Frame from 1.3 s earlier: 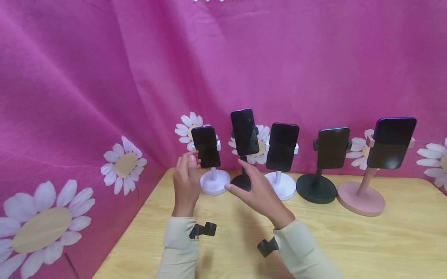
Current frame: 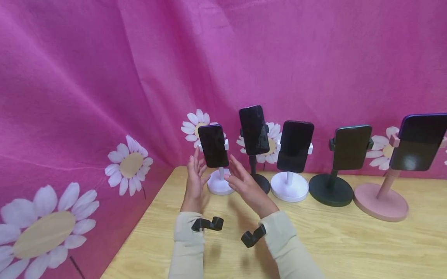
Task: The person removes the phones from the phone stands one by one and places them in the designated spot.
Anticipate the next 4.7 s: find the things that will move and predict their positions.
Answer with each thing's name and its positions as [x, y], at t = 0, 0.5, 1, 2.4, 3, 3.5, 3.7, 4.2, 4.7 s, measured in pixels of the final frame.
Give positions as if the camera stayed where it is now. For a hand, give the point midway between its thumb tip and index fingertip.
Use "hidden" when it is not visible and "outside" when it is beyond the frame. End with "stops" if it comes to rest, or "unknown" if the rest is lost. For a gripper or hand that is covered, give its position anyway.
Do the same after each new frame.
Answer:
white phone stand: [221, 172] [221, 172] [220, 175] [223, 198] [237, 211] [262, 223] [271, 225] [300, 233] [300, 232]
blue-edged black smartphone: [213, 146] [213, 146] [212, 148] [220, 171] [234, 180] [266, 189] [278, 192] [312, 199] [310, 199]
left hand: [200, 151] [199, 150] [202, 150] [219, 165] [234, 170] [265, 180] [276, 181] [305, 188] [301, 191]
right hand: [230, 164] [231, 163] [230, 163] [232, 167] [246, 178] [275, 185] [288, 188] [316, 206] [315, 206]

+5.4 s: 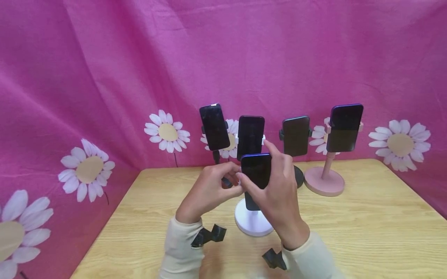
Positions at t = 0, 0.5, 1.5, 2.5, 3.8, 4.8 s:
white phone stand: [253, 213] [253, 212] [253, 215] [246, 212] [254, 199] [254, 198]
blue-edged black smartphone: [257, 182] [257, 181] [261, 183] [259, 189] [333, 198] [325, 228]
left hand: [246, 180] [248, 180] [240, 186] [241, 183] [247, 185] [247, 185]
right hand: [254, 159] [251, 159] [255, 158] [249, 163] [321, 170] [315, 203]

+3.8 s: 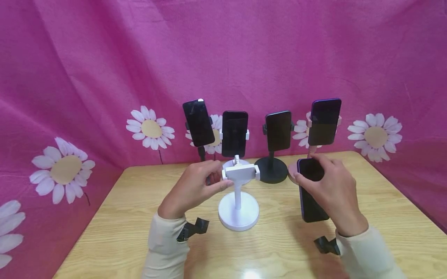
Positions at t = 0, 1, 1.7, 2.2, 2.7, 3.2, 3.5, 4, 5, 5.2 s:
white phone stand: [237, 194] [237, 193] [236, 194] [222, 196] [184, 188] [166, 179] [164, 170] [165, 163] [162, 157] [162, 157]
blue-edged black smartphone: [313, 190] [307, 218] [307, 218] [308, 218] [308, 219] [308, 219] [308, 219] [308, 219] [309, 216] [309, 216]
left hand: [231, 180] [230, 180] [233, 176] [207, 177] [169, 171] [149, 161] [149, 153] [151, 145] [179, 141] [187, 137]
right hand: [302, 164] [297, 196] [298, 204] [298, 204] [298, 204] [297, 204] [297, 204] [297, 204] [214, 161] [207, 149]

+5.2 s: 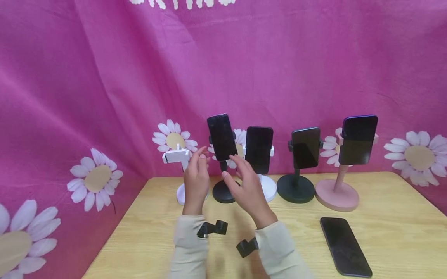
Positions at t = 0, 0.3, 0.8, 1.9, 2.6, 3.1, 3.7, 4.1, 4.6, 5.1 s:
black phone stand with adjustment knob: [223, 167] [223, 167] [223, 166] [222, 180] [227, 191] [232, 201] [237, 210] [240, 214] stops
magenta-edged black smartphone: [222, 137] [222, 137] [222, 136] [220, 145] [225, 156] [231, 165] [238, 173] [241, 177] stops
left hand: [210, 149] [212, 148] [214, 148] [212, 148] [220, 157] [230, 166] [238, 176] [241, 180] [233, 179] [231, 180]
right hand: [229, 163] [229, 159] [229, 158] [231, 158] [243, 160] [246, 164] [250, 174] [253, 178] [252, 160] [234, 151]

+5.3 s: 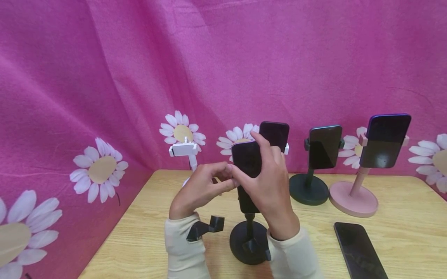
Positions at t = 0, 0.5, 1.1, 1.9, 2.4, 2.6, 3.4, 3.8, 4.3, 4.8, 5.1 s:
black phone stand with adjustment knob: [249, 217] [250, 221] [250, 222] [250, 228] [248, 229] [248, 229] [247, 235] [248, 215] stops
magenta-edged black smartphone: [251, 177] [251, 180] [252, 181] [256, 186] [253, 187] [253, 187] [246, 192] [266, 187] [305, 186] [332, 207] [332, 230]
left hand: [242, 180] [241, 183] [235, 185] [236, 184] [235, 183] [237, 183] [236, 183] [238, 185] stops
right hand: [243, 149] [243, 151] [245, 151] [244, 154] [241, 155] [240, 156] [233, 159] [255, 156] [296, 156] [321, 183] [319, 202]

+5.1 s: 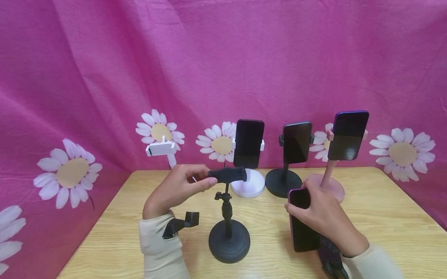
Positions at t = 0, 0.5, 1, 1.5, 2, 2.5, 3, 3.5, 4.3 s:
black phone stand with adjustment knob: [227, 209] [227, 209] [227, 209] [227, 209] [227, 210] [227, 210] [227, 210] [227, 210] [217, 195]
magenta-edged black smartphone: [304, 219] [300, 229] [299, 231] [299, 236] [299, 240] stops
right hand: [293, 195] [289, 204] [288, 205] [290, 214] [289, 219] [289, 225] stops

